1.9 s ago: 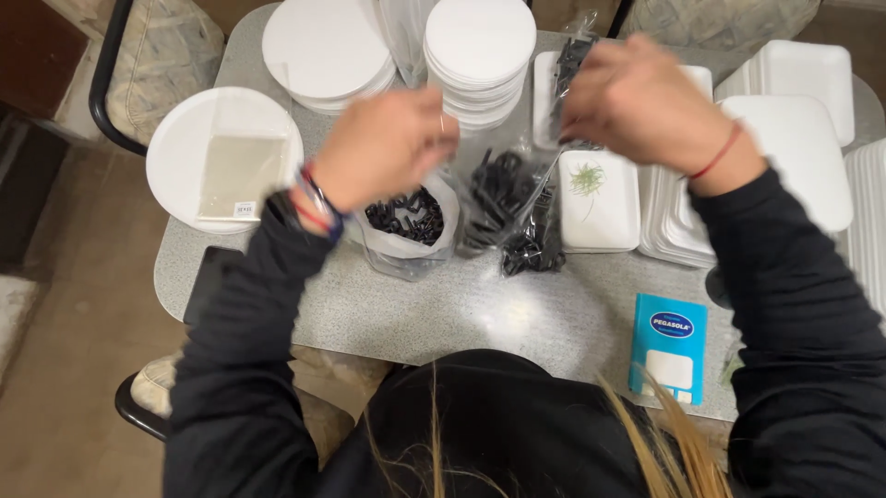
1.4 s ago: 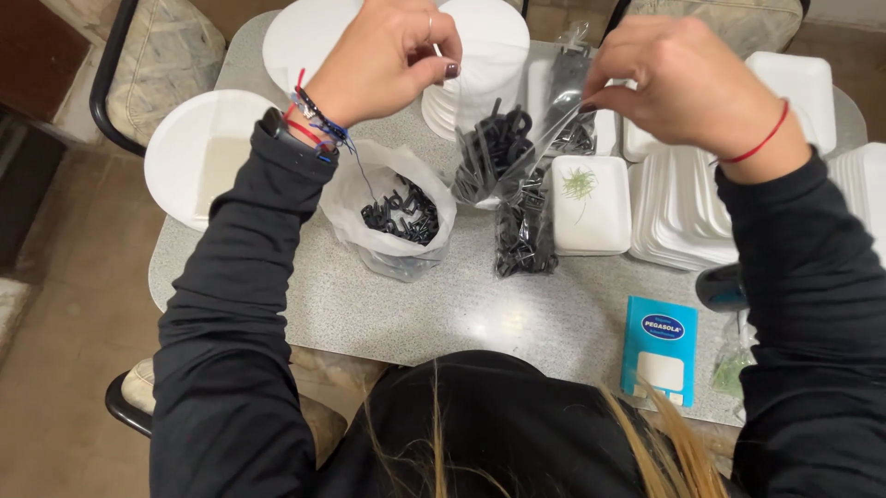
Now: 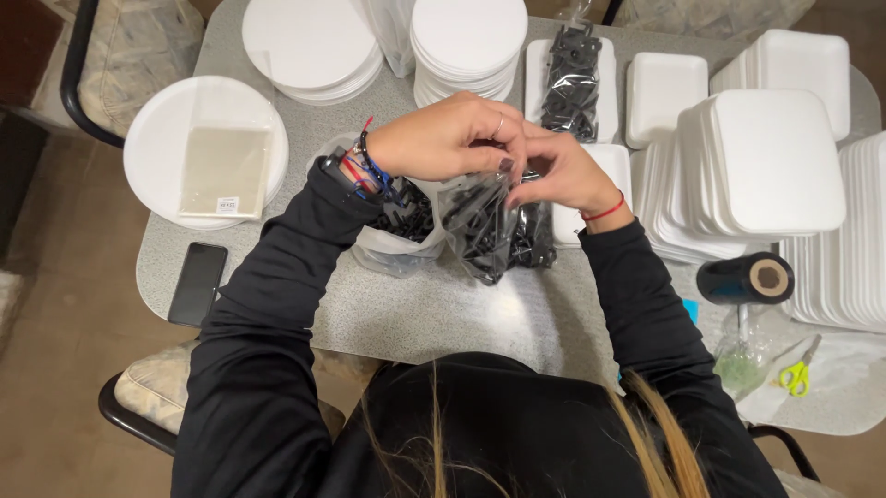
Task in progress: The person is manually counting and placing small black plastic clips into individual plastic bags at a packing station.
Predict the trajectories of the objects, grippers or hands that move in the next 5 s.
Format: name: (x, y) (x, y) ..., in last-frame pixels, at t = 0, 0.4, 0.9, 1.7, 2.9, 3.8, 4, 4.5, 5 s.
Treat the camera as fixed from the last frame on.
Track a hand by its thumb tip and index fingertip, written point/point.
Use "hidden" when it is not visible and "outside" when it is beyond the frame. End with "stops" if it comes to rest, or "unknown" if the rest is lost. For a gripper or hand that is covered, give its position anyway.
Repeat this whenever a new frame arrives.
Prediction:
clear plastic bag of black clips: (479, 221) (472, 219) (472, 222) (473, 221) (489, 222) (482, 241) (487, 243) (489, 241) (502, 240)
left hand: (502, 167)/(514, 171) (491, 183)/(514, 182) (469, 191)/(478, 183) (480, 197)/(492, 191) (480, 187)/(493, 179) (489, 202)/(491, 198) (493, 205)/(491, 201) (489, 222)/(492, 190) (492, 218)/(499, 207)
right hand: (507, 201)/(504, 173) (483, 196)/(486, 196) (493, 194)/(499, 194) (534, 164)/(526, 163) (478, 246)/(487, 180) (487, 227)/(497, 206) (493, 216)/(493, 206) (503, 212)/(501, 208) (513, 223)/(512, 220)

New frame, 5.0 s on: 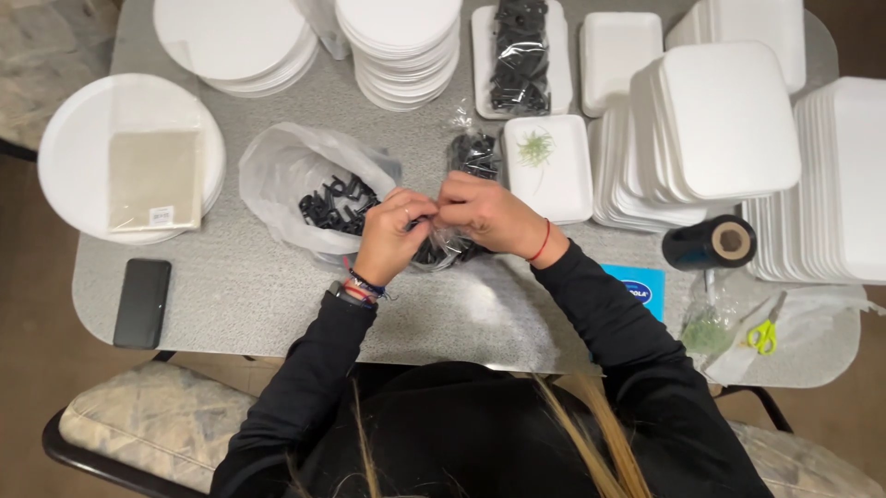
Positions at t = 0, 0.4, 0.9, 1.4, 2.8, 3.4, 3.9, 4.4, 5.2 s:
clear plastic bag of black clips: (438, 245) (431, 234) (427, 234) (428, 235) (412, 245) (409, 244) (409, 245) (412, 248) (417, 250)
thin green twist tie: hidden hidden (523, 184) (474, 170) (422, 212) stops
left hand: (428, 221)/(434, 209) (425, 218)/(429, 206) (420, 212)/(424, 205) (418, 209)/(422, 200) (419, 204)/(419, 207) (417, 200)/(416, 204) (414, 203)/(413, 208) (417, 208)/(416, 210) (418, 209)/(423, 210)
right hand: (445, 226)/(443, 224) (557, 170)/(556, 167) (531, 190)/(536, 193) (498, 177)/(497, 167) (415, 234)/(427, 215) (427, 233)/(418, 217) (422, 226)/(422, 216) (427, 236)/(425, 227) (425, 242)/(425, 238)

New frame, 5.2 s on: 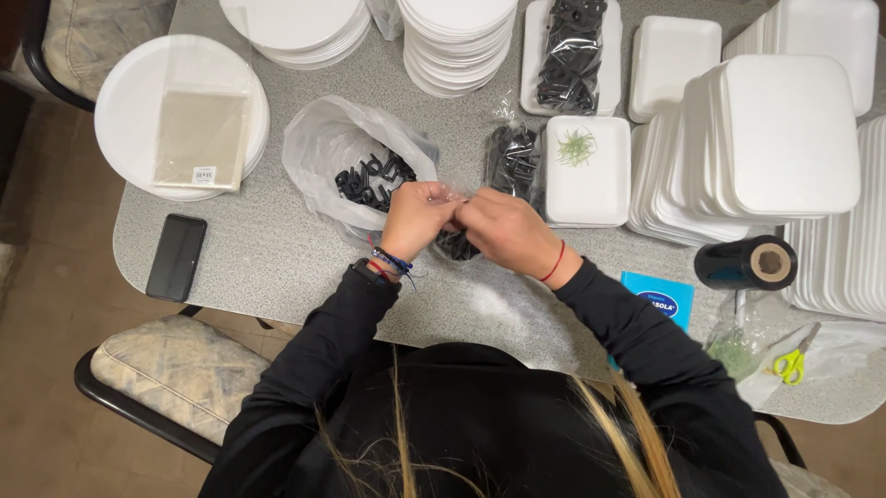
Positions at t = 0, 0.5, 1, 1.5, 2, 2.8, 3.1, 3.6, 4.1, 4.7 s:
clear plastic bag of black clips: (455, 241) (475, 236) (475, 231) (472, 230) (475, 232) (476, 232) (475, 231) (479, 231) (483, 233) (475, 222)
thin green twist tie: (461, 202) (487, 201) (494, 202) (489, 201) (487, 198) (490, 199) (491, 200) (494, 197) (496, 211) hidden
left hand: (460, 200)/(464, 202) (475, 209)/(475, 205) (477, 205)/(478, 202) (477, 200)/(476, 197) (475, 203)/(477, 197) (479, 199)/(480, 195) (483, 202)/(475, 188) (481, 197)/(474, 181) (470, 213)/(477, 199) (479, 216)/(472, 170)
right hand: (466, 234)/(468, 229) (494, 200)/(509, 193) (507, 200)/(506, 192) (511, 213)/(495, 194) (499, 223)/(504, 217) (511, 216)/(495, 197) (514, 219)/(498, 198) (498, 207)/(505, 205) (504, 208)/(516, 218) (476, 267)/(505, 186)

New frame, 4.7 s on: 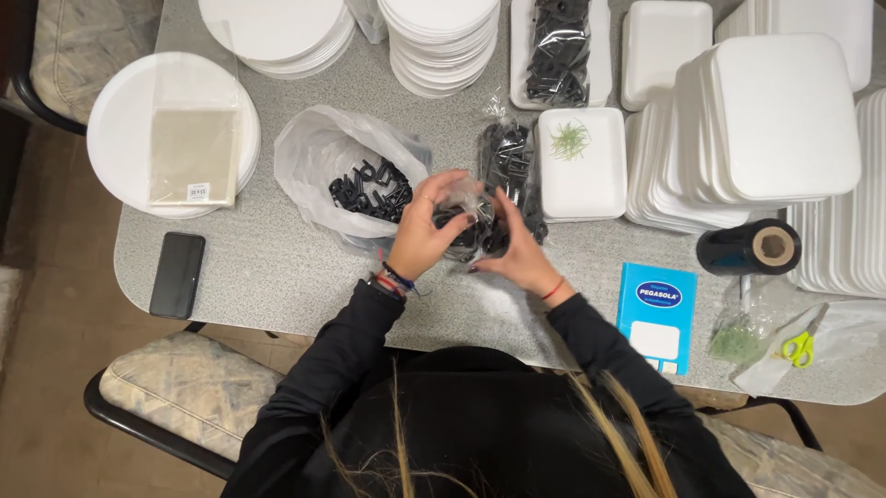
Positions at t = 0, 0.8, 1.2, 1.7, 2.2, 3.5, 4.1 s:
clear plastic bag of black clips: (468, 225) (501, 220) (630, 48) (628, 15) stops
left hand: (470, 219)/(461, 174) (476, 207)/(455, 143) (434, 249)/(411, 167) (383, 258)/(355, 205) (365, 208)/(350, 173) (201, 173)/(161, 176) (210, 182)/(175, 187)
right hand: (472, 270)/(497, 187) (497, 262)/(509, 172) (616, 53)/(659, 12) (610, 18)/outside (585, 99)/(604, 66) (538, 261)/(532, 255) (532, 268)/(531, 257)

